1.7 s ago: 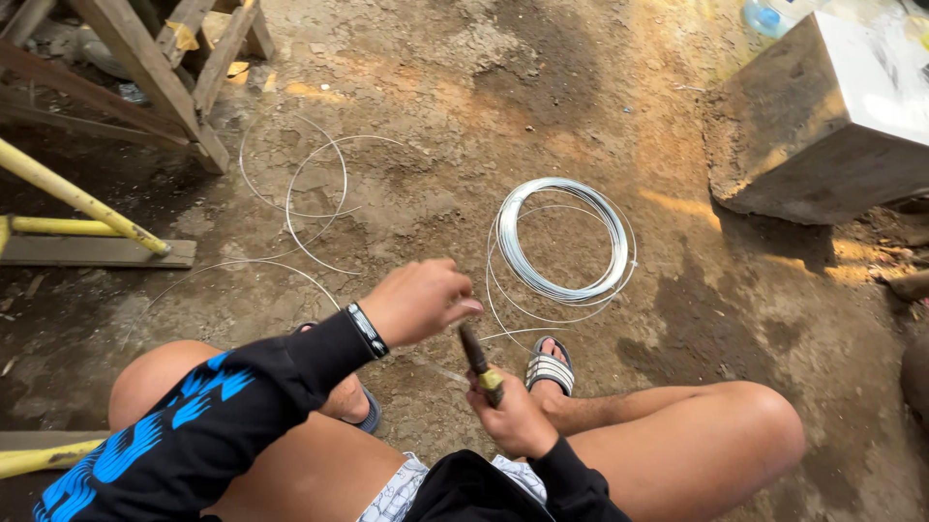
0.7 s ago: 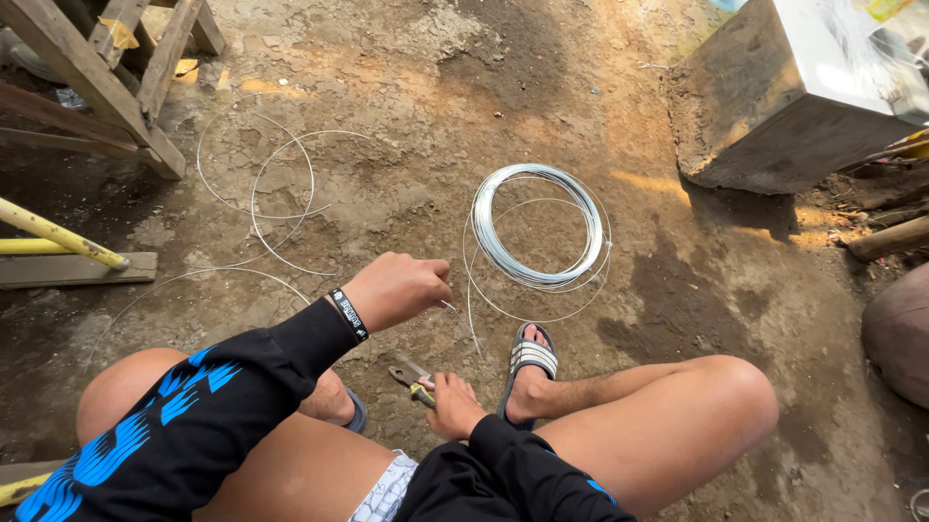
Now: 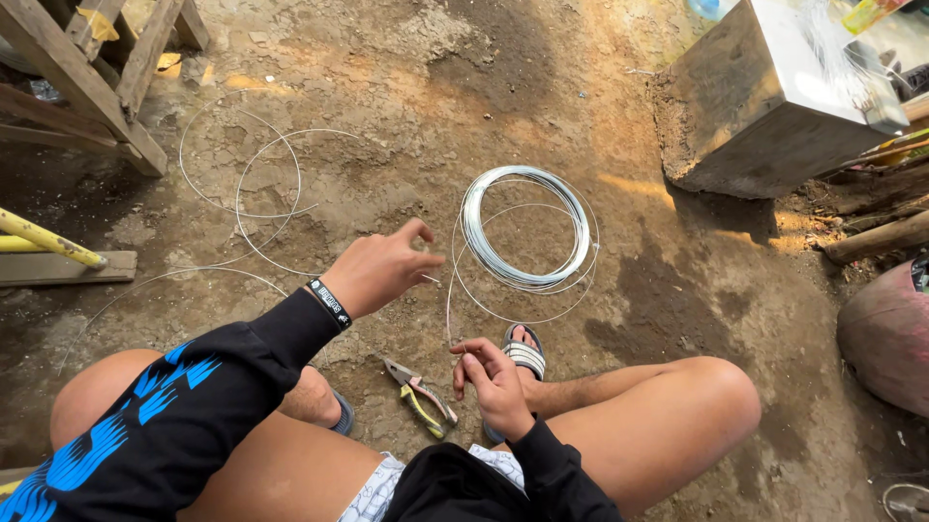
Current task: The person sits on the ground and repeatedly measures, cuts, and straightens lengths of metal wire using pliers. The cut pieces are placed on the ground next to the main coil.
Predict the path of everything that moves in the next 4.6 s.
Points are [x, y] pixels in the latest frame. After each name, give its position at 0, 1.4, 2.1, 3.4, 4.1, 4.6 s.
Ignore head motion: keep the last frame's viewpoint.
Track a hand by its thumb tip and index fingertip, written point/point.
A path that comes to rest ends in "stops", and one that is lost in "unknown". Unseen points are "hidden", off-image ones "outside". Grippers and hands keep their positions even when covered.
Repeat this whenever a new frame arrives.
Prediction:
short cut length of silver wire: [424, 276] [426, 264] [413, 274] [428, 286] [430, 294] [432, 298]
left hand: [425, 282]/[439, 263] [436, 264]/[428, 264] [432, 262]/[432, 260] [443, 277]/[444, 241] [440, 270]/[448, 249] [445, 275]/[454, 255]
right hand: [467, 357]/[454, 352] [422, 321]/[415, 302] [409, 334]/[403, 315] [419, 333]/[408, 324] stops

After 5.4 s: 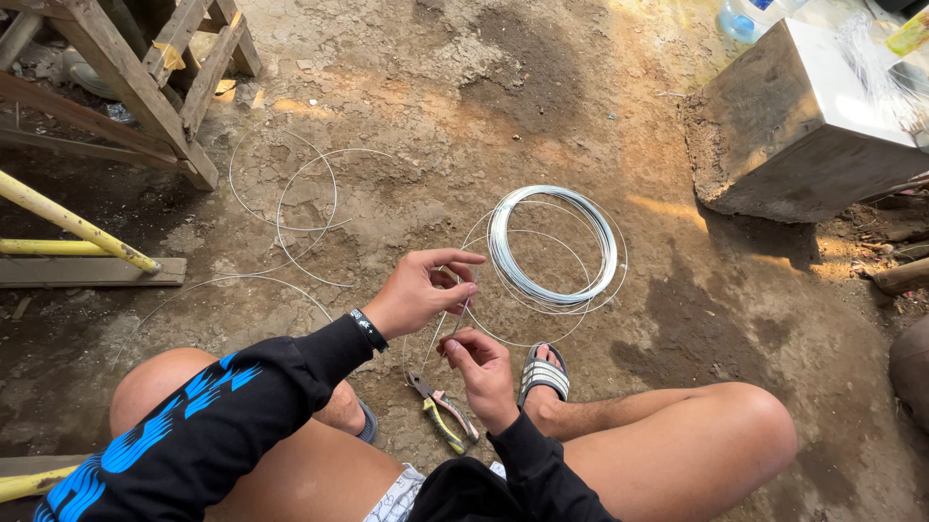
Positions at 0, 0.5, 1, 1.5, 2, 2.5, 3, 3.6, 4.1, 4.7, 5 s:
short cut length of silver wire: [462, 310] [521, 278] [532, 265] [521, 256] [524, 259] [540, 258] [566, 250] [514, 236] [475, 205] [459, 234] [472, 235]
left hand: [472, 287]/[483, 262] [487, 310]/[490, 315] [489, 325]/[487, 322] [484, 312]/[485, 313] [483, 312]/[484, 313] [484, 330]/[484, 326] [480, 336]/[479, 327] [479, 308]/[481, 305] [473, 258]/[475, 255] [458, 241]/[464, 240] [459, 243]/[467, 246]
right hand: [450, 346]/[444, 345] [508, 309]/[504, 304] [526, 287]/[519, 282] [508, 291]/[497, 283] [495, 302]/[492, 303] [512, 301]/[511, 302] [537, 289]/[537, 288] [503, 306]/[490, 297] [462, 326]/[458, 316] [455, 341]/[451, 337] [463, 340]/[457, 336]

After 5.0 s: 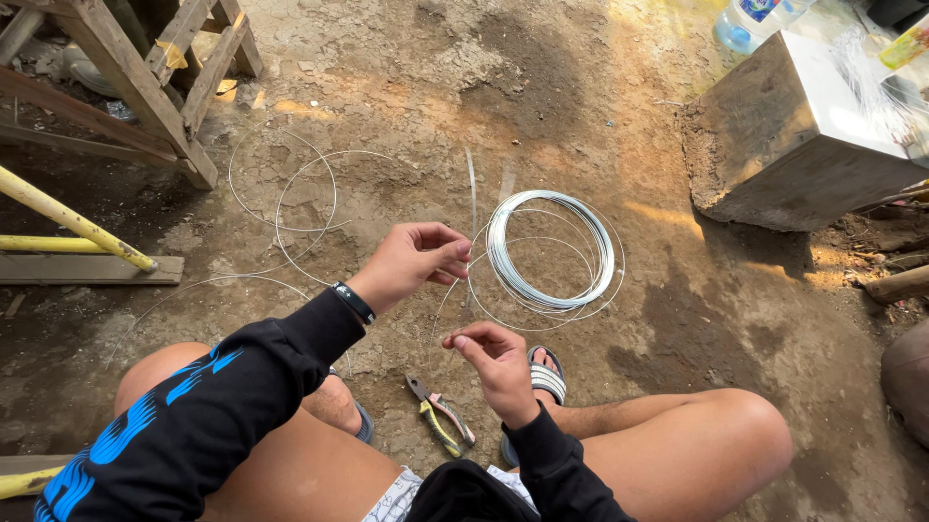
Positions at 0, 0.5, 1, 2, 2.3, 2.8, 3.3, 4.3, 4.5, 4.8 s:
short cut length of silver wire: [472, 239] [568, 267] [534, 259] [474, 220] [475, 223] [483, 241] [557, 259] [547, 253] [544, 251] [520, 237]
left hand: [460, 246]/[467, 250] [490, 333]/[493, 323] [489, 322]/[493, 323] [466, 253]/[473, 250] [466, 253]/[475, 251] [468, 250]/[477, 256] [488, 328]/[497, 318] [487, 330]/[491, 327] [489, 330]/[491, 330] [486, 299]/[491, 298]
right hand: [461, 342]/[456, 339] [542, 301]/[538, 294] [536, 291]/[521, 284] [457, 335]/[446, 325] [455, 337]/[442, 330] [466, 333]/[451, 326] [538, 289]/[526, 279] [531, 286]/[517, 277] [530, 285]/[516, 273] [507, 297]/[489, 281]

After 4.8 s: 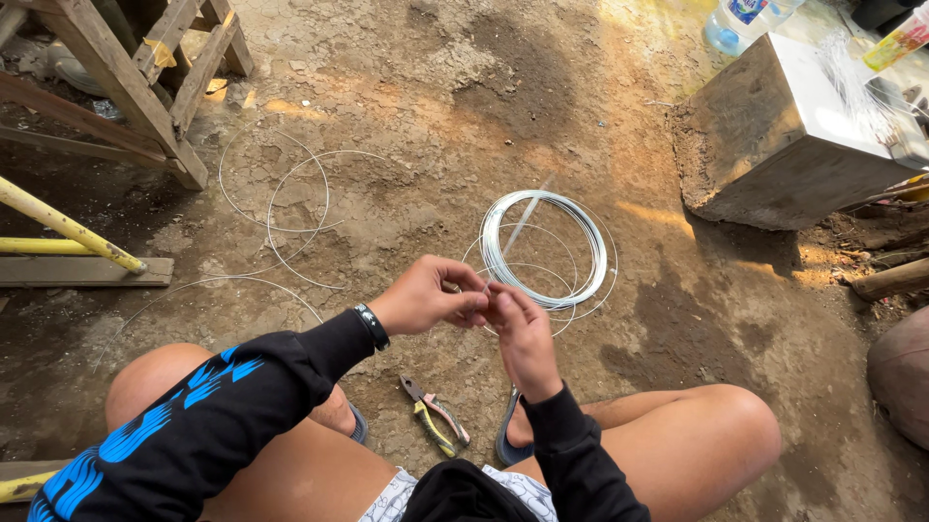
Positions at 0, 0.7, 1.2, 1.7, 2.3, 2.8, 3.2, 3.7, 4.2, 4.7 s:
short cut length of silver wire: [514, 236] [480, 218] [478, 215] [471, 217] [479, 229] [497, 259] [481, 234] [503, 249] [526, 269] [546, 286]
left hand: [480, 299]/[486, 298] [472, 268]/[476, 267] [472, 264]/[476, 261] [471, 263]/[474, 261] [473, 270]/[475, 269] [479, 291]/[481, 289] [476, 273]/[476, 273] [480, 292]/[479, 291] [489, 304]/[492, 299] [486, 317]/[483, 315]
right hand: [501, 297]/[484, 281] [461, 325]/[451, 314] [466, 323]/[457, 309] [468, 320]/[459, 308] [461, 326]/[451, 321] [450, 339]/[443, 339] [461, 330]/[449, 326] [451, 339]/[440, 332] [455, 338]/[447, 334] [508, 312]/[501, 305]

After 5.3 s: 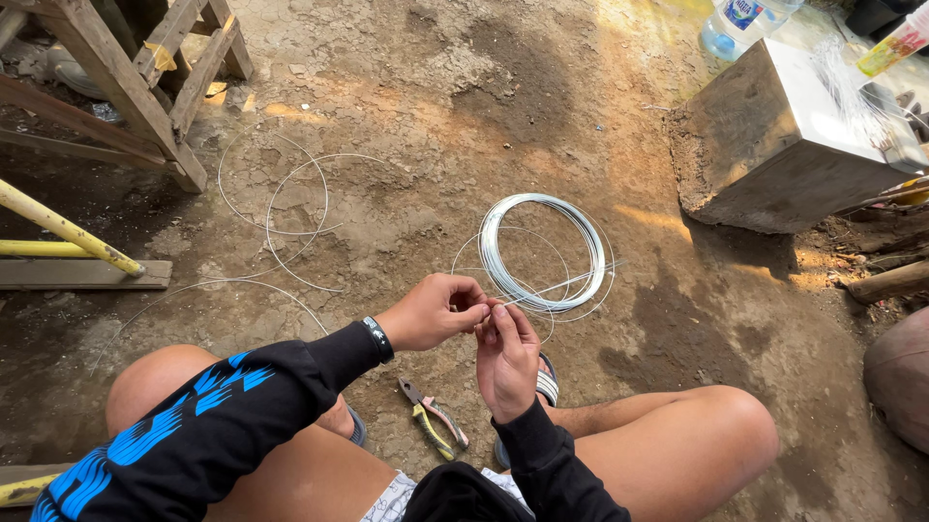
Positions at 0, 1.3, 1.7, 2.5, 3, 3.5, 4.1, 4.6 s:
short cut length of silver wire: [544, 291] [498, 347] [477, 346] [475, 345] [478, 325] [479, 327] [485, 306] [468, 313]
left hand: [487, 311]/[480, 315] [476, 341]/[464, 341] [471, 347]/[458, 345] [473, 348]/[463, 346] [473, 344]/[468, 340] [473, 346]/[465, 343] [470, 349]/[465, 346] [451, 386]/[442, 375]
right hand: [502, 313]/[495, 304] [500, 352]/[496, 331] [489, 358]/[488, 361] [488, 358]/[488, 360] [487, 354]/[487, 358] [485, 353]/[483, 354] [484, 359]/[483, 362] [495, 342]/[494, 346]

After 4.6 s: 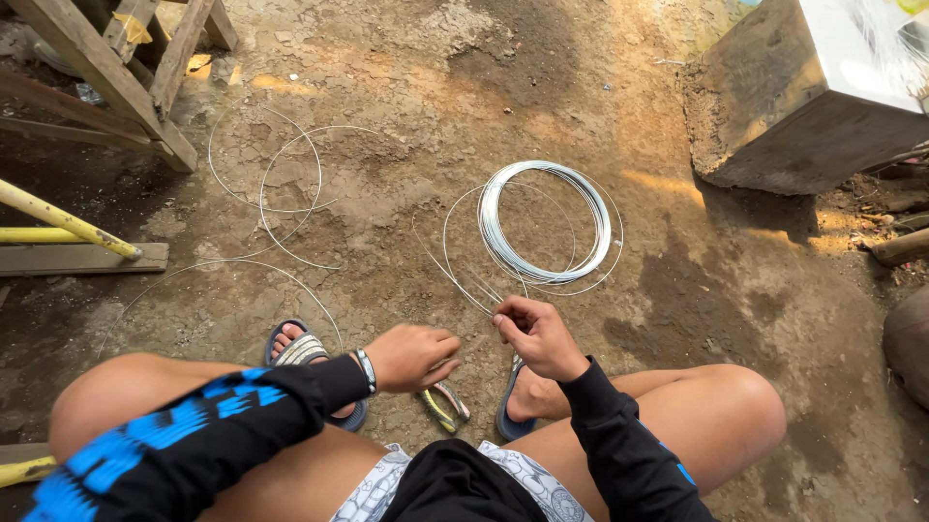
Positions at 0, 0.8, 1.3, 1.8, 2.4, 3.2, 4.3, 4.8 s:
pliers with yellow-green and pink handles: [438, 396] [430, 385] [408, 328] [427, 353] [424, 346] [425, 345] [421, 351] [419, 353]
short cut length of silver wire: [467, 290] [481, 281] [476, 271] [459, 283] [472, 287] [476, 292] [478, 298] [479, 306]
left hand: [452, 364]/[443, 352] [449, 387]/[400, 348] [408, 342]/[421, 324] [409, 381]/[433, 329] [409, 376]/[434, 328] [412, 375]/[436, 334] [436, 364]/[427, 367] [438, 365]/[426, 375]
right hand: [495, 319]/[495, 324] [504, 318]/[502, 321] [503, 305]/[501, 309] [481, 312]/[480, 317] [467, 325]/[466, 329] [463, 330]/[463, 337] stops

